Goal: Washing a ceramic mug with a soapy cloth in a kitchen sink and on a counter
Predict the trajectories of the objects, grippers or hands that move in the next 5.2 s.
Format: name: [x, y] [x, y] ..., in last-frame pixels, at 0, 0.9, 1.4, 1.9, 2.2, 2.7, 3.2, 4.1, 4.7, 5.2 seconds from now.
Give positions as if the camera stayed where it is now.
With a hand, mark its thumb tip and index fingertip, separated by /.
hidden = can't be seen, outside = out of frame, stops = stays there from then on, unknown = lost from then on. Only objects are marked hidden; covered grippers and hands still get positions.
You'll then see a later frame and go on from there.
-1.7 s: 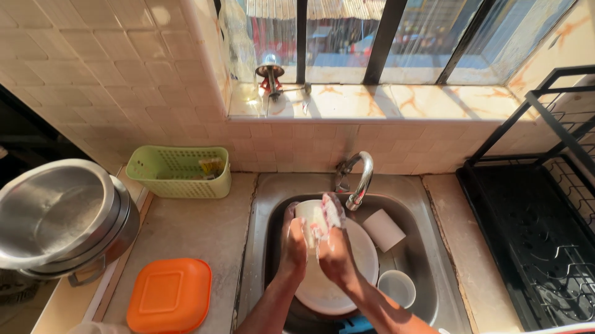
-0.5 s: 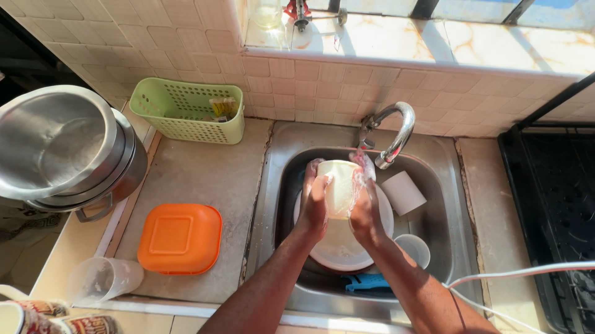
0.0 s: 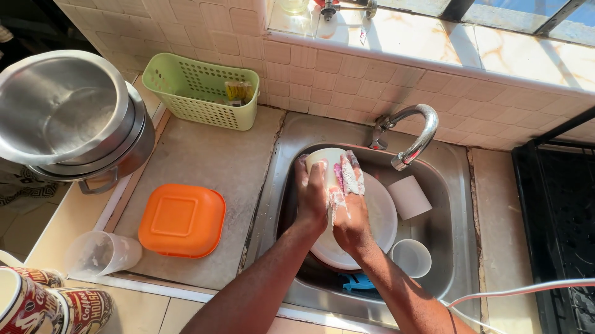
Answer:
cream ceramic mug: [327, 173] [334, 175] [345, 186] [329, 173] [344, 184] [334, 179] [336, 180] [327, 179] [329, 178] [332, 176]
soapy pink cloth: [342, 174] [356, 175] [373, 173] [354, 176] [371, 172] [359, 177] [349, 177] [344, 181] [352, 182] [359, 177]
left hand: [326, 159]/[322, 154] [331, 164]/[326, 158] [343, 174]/[339, 162] [326, 165]/[319, 156] [345, 175]/[338, 163] [332, 167]/[328, 161] [338, 174]/[337, 168] [324, 166]/[319, 163] stops
right hand: [332, 185]/[342, 158] [336, 185]/[338, 166] [358, 180]/[372, 160] [336, 178]/[335, 175] [354, 182]/[369, 157] [342, 184]/[353, 171] [346, 185]/[350, 160] [336, 192]/[347, 167] [339, 186]/[331, 170] [346, 183]/[344, 162]

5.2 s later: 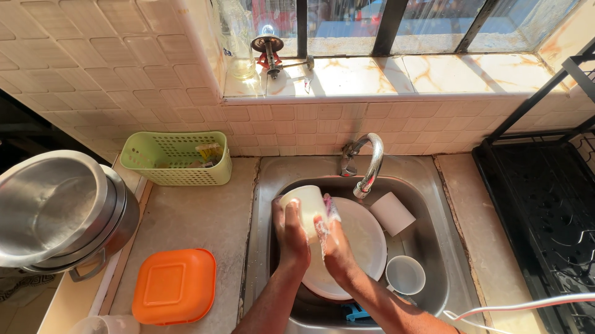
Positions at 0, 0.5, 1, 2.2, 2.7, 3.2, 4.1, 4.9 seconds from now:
cream ceramic mug: [306, 210] [318, 217] [321, 217] [325, 220] [324, 218] [320, 211] [331, 211] [319, 213]
soapy pink cloth: [329, 206] [339, 203] [343, 201] [343, 201] [347, 202] [337, 204] [356, 201] [342, 203]
left hand: [294, 202]/[296, 199] [317, 201]/[317, 198] [322, 205]/[322, 202] [311, 203]/[323, 197] [304, 191]/[325, 192] [307, 188]/[329, 188] [331, 198]/[313, 195] [304, 194]/[306, 187]
right hand: [316, 214]/[315, 193] [331, 205]/[333, 193] [324, 208]/[339, 190] [320, 216]/[333, 188] [329, 207]/[340, 187] [315, 219]/[337, 189] [332, 203]/[333, 203] [334, 204]/[336, 192]

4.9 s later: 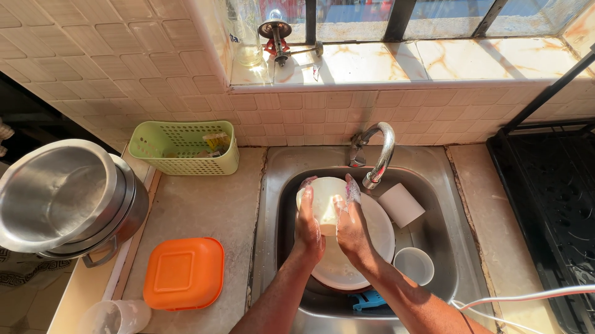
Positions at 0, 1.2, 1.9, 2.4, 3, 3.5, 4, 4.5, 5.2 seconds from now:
soapy pink cloth: [350, 193] [334, 205] [332, 207] [334, 209] [326, 206] [337, 206] [327, 208] [335, 198] [351, 194]
left hand: [312, 184]/[313, 177] [310, 182]/[322, 174] [345, 201]/[327, 174] [339, 197]/[322, 175] [353, 208]/[331, 182] [347, 200]/[326, 180] [347, 202]/[325, 180] [316, 181]/[320, 178] [305, 181]/[310, 179]
right hand: [342, 194]/[344, 182] [330, 207]/[348, 171] [329, 209]/[338, 178] [326, 211]/[331, 183] [332, 207]/[333, 188] [331, 201]/[332, 184] [325, 213]/[325, 188] [332, 195]/[335, 172] [354, 184]/[355, 179]

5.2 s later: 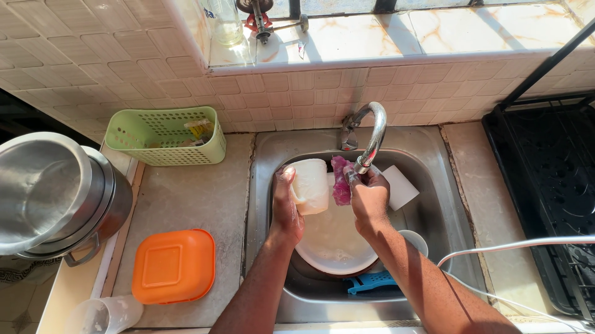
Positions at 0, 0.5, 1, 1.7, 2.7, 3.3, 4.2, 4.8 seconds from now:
cream ceramic mug: [309, 186] [302, 186] [296, 184] [303, 192] [300, 185] [322, 197] [303, 186] [323, 197]
soapy pink cloth: [341, 181] [320, 177] [306, 179] [312, 191] [308, 195] [339, 187] [323, 191] [348, 180]
left hand: [292, 170]/[299, 167] [285, 166]/[291, 166] [276, 164]/[285, 167] [306, 170]/[313, 167] [291, 173]/[292, 168] [318, 192]/[315, 164] [294, 186]/[290, 168] [321, 187]/[316, 165]
right hand: [344, 170]/[345, 165] [320, 185]/[319, 173] [318, 195]/[310, 178] [315, 200]/[300, 177] [301, 208]/[293, 180] [339, 183]/[335, 169] [330, 195]/[327, 175] [347, 172]/[339, 161]

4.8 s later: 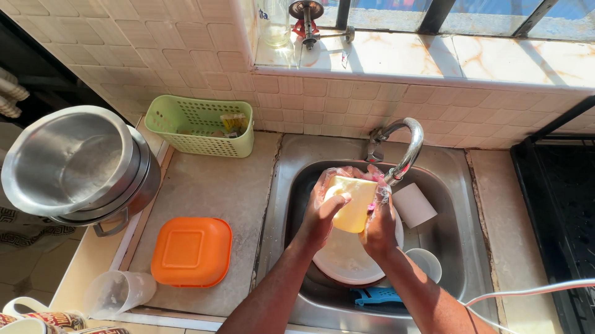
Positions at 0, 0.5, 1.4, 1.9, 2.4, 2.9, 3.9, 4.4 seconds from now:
cream ceramic mug: [351, 203] [341, 190] [348, 198] [337, 195] [341, 197] [342, 203] [338, 201] [337, 199]
soapy pink cloth: [377, 190] [364, 197] [373, 193] [359, 196] [356, 198] [363, 204] stops
left hand: [351, 193]/[347, 171] [329, 179]/[330, 172] [329, 179]/[338, 181] [311, 188]/[323, 175] [343, 186]/[334, 179] [336, 187]/[336, 177] [332, 188]/[332, 181] [326, 186]/[330, 180]
right hand: [377, 182]/[369, 170] [343, 201]/[352, 183] [373, 186]/[358, 181] [348, 188]/[341, 187] [355, 192]/[350, 184] [363, 186]/[357, 175] [361, 194]/[351, 183] [350, 205]/[346, 186]

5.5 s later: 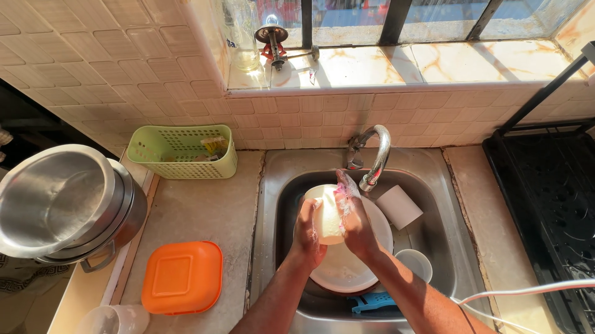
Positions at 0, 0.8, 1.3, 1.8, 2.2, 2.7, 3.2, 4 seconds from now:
cream ceramic mug: [330, 214] [320, 210] [329, 214] [307, 203] [326, 210] [309, 208] [326, 213] [309, 206]
soapy pink cloth: [343, 193] [333, 210] [352, 205] [332, 212] [348, 198] [319, 210] [343, 205] [324, 212]
left hand: [322, 197]/[326, 194] [323, 200]/[319, 192] [319, 197]/[322, 189] [290, 189]/[304, 184] [315, 192]/[322, 186] [319, 198]/[317, 194] [326, 198]/[320, 189] [312, 195]/[305, 189]
right hand: [340, 198]/[338, 176] [332, 204]/[329, 180] [353, 187]/[345, 177] [325, 201]/[312, 198] [338, 200]/[335, 184] [321, 216]/[318, 189] [341, 195]/[337, 176] [324, 211]/[322, 186]

